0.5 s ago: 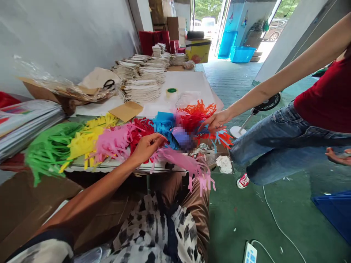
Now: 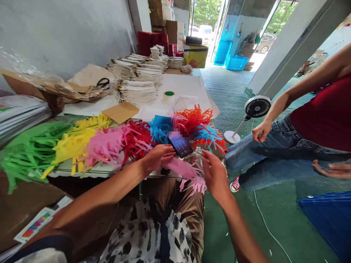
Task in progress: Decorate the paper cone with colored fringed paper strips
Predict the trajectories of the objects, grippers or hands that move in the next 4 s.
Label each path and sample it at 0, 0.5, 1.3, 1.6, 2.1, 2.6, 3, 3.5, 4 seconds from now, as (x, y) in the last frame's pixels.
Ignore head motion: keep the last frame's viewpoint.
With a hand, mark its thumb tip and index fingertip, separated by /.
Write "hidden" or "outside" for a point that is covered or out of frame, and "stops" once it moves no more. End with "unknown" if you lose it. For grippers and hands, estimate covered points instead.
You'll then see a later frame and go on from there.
black smartphone: (180, 144) (175, 136) (182, 127) (181, 127) (186, 126) (202, 122) (322, 87) stops
left hand: (174, 149)/(173, 146) (174, 137)/(176, 137) (177, 135)/(181, 135) (177, 135)/(181, 134) (181, 135)/(186, 133) (197, 128)/(201, 128) (188, 113)/(194, 114) (174, 107)/(178, 109) (173, 112)/(177, 114)
right hand: (205, 161)/(201, 157) (186, 137)/(180, 138) (184, 145)/(193, 132) (184, 146)/(193, 132) (202, 141)/(195, 132) (213, 134)/(207, 128) (216, 134)/(209, 128) (185, 150)/(183, 150) (170, 150)/(170, 151)

